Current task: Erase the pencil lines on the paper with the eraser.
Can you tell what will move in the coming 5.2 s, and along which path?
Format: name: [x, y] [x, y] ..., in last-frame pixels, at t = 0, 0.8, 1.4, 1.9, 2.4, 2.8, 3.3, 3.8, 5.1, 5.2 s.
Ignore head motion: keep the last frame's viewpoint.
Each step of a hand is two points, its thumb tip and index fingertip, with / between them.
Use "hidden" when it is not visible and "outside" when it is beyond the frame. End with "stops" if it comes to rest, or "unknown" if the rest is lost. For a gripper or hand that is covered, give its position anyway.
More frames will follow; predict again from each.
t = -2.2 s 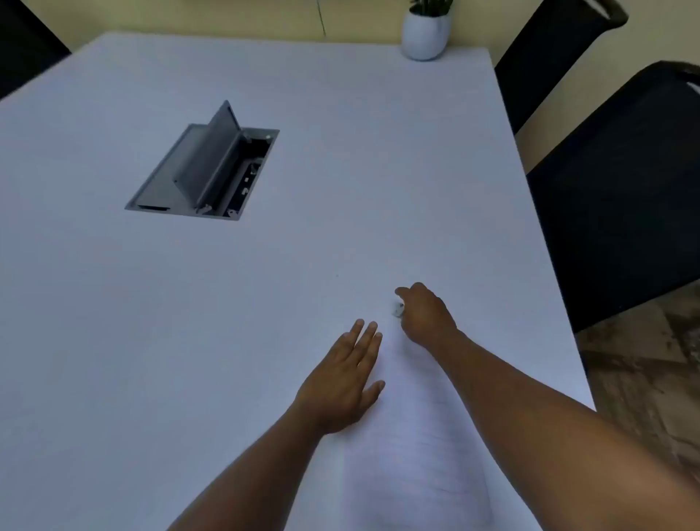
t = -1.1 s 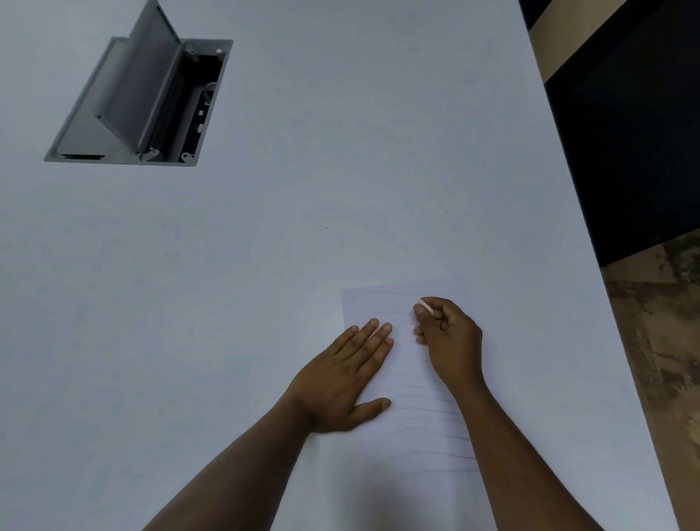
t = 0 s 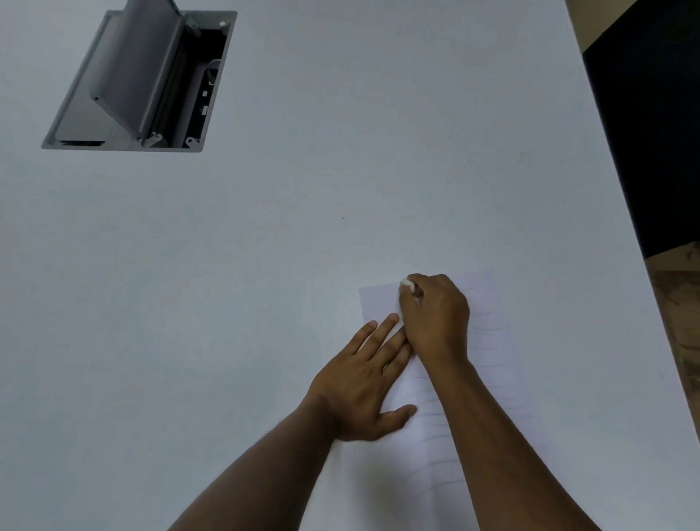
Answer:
small white eraser: [408, 285] [384, 287] [381, 296] [371, 298] [424, 296] [413, 297] [440, 294] [439, 291] [457, 289] [459, 288]
left hand: [416, 398]/[413, 333] [415, 399]/[414, 342] [415, 398]/[414, 340] [415, 399]/[414, 344] [414, 399]/[413, 333] [402, 344]/[378, 285] stops
right hand: [406, 284]/[405, 284] [384, 288]/[390, 283] [380, 296]/[384, 288] [372, 296]/[372, 288] [422, 296]/[426, 291] [411, 294]/[414, 304] [437, 290]/[440, 305] [438, 291]/[441, 305] [462, 293]/[466, 304] [464, 291]/[468, 303]

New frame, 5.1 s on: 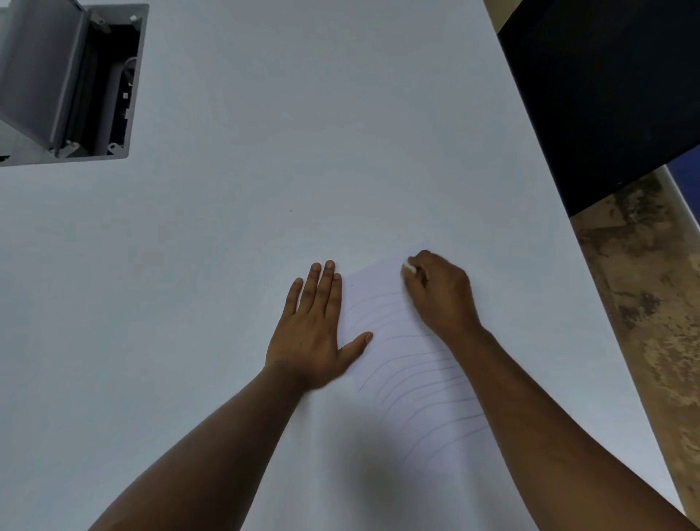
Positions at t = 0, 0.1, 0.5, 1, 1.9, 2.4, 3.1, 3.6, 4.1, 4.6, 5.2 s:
small white eraser: [409, 266] [411, 264] [410, 269] [355, 288] [338, 304] [370, 285] [347, 321] [340, 325] [359, 321] [336, 325] [351, 308]
sheet of paper with pencil lines: [424, 353] [424, 353] [424, 353] [424, 353] [424, 353] [410, 394] [427, 388] stops
left hand: [365, 327]/[333, 271] [365, 327]/[333, 271] [365, 327]/[333, 270] [365, 329]/[330, 271] [353, 347]/[314, 289] [352, 345]/[317, 290] [358, 354]/[328, 295] stops
right hand: [414, 269]/[419, 279] [416, 267]/[420, 277] [413, 271]/[419, 283] [354, 285]/[360, 293] [337, 302]/[337, 301] [366, 286]/[367, 285] [346, 323]/[345, 322] [341, 325]/[339, 322] [365, 320]/[362, 322] [340, 327]/[337, 317] [351, 306]/[350, 305]

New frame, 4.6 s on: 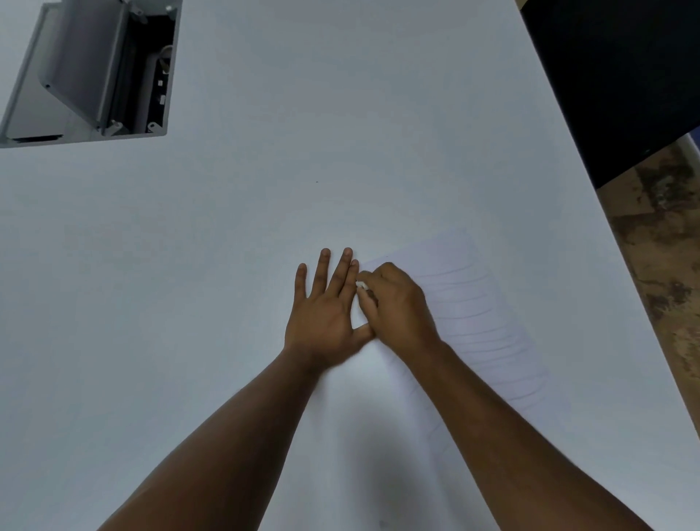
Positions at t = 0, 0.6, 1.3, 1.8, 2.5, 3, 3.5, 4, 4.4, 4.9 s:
small white eraser: [362, 286] [377, 269] [422, 249] [405, 272] [420, 264] [448, 259] [433, 271] [386, 297] [355, 319] [357, 313]
left hand: [381, 314]/[354, 261] [385, 313]/[354, 258] [386, 311]/[352, 257] [406, 296]/[368, 245] [413, 297]/[368, 249] [412, 297]/[367, 249] [414, 296]/[365, 245] [388, 338]/[340, 272] [372, 331]/[339, 271] [381, 337]/[342, 274]
right hand: [366, 287]/[363, 278] [377, 266]/[376, 268] [425, 252]/[422, 253] [403, 272]/[402, 267] [425, 262]/[420, 263] [453, 258]/[445, 257] [437, 273]/[436, 264] [385, 297]/[385, 291] [351, 318]/[353, 326] [356, 311]/[365, 326]

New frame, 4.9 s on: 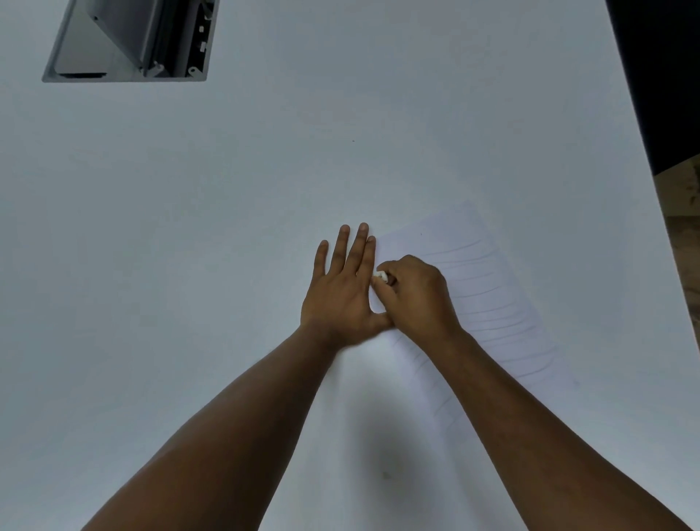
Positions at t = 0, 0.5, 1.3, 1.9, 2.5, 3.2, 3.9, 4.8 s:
small white eraser: [381, 276] [387, 269] [389, 265] [394, 264] [425, 237] [435, 227] [414, 243] [415, 272]
left hand: [403, 301]/[369, 237] [404, 301]/[370, 236] [407, 308]/[379, 238] [407, 302]/[370, 237] [410, 304]/[369, 234] [410, 303]/[369, 235] [410, 303]/[369, 235] [414, 312]/[381, 240]
right hand: [380, 274]/[387, 290] [385, 266]/[387, 271] [389, 262]/[390, 266] [393, 262]/[394, 263] [429, 236]/[426, 246] [438, 227]/[436, 230] [421, 241]/[415, 241] [414, 272]/[413, 264]

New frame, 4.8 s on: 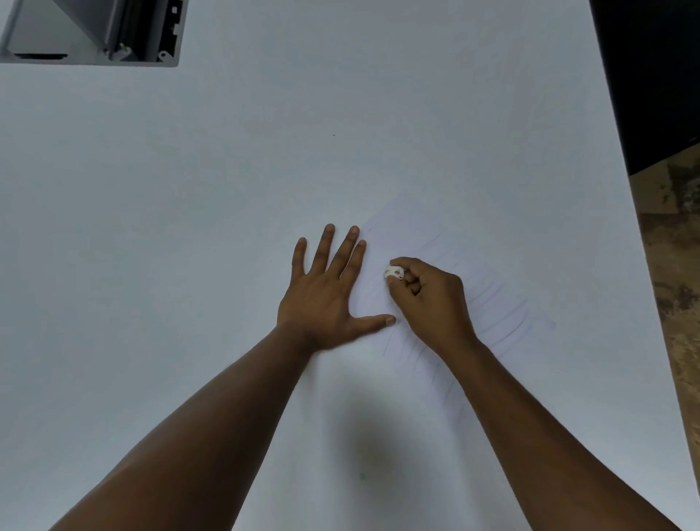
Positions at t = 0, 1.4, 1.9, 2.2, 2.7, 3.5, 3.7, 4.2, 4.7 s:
small white eraser: [395, 272] [380, 292] [360, 295] [364, 334] [352, 325] [377, 273] [368, 284] [360, 292] [368, 322]
left hand: [393, 313]/[360, 238] [387, 339]/[361, 239] [377, 349]/[349, 253] [379, 347]/[347, 251] [375, 345]/[348, 253] [378, 349]/[348, 252] stops
right hand: [393, 272]/[392, 264] [379, 294]/[376, 279] [358, 296]/[359, 291] [377, 342]/[369, 340] [364, 332]/[361, 337] [380, 276]/[378, 275] [374, 287]/[369, 278] [360, 294]/[358, 284] [382, 329]/[376, 325]

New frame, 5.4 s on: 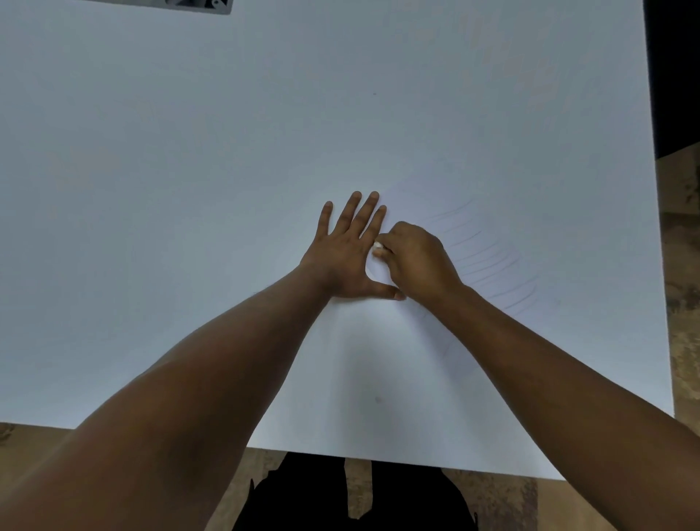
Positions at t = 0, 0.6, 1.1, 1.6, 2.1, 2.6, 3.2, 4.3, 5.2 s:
small white eraser: [377, 246] [398, 259] [419, 234] [390, 230] [405, 216] [468, 192] [462, 198] [420, 232] [464, 192]
left hand: [405, 290]/[381, 205] [405, 289]/[381, 202] [426, 267]/[384, 195] stops
right hand: [380, 252]/[382, 253] [397, 259]/[397, 263] [416, 233]/[416, 234] [389, 228]/[390, 238] [406, 216]/[406, 218] [472, 193]/[472, 201] [464, 199]/[464, 205] [427, 228]/[424, 229] [471, 197]/[471, 201]

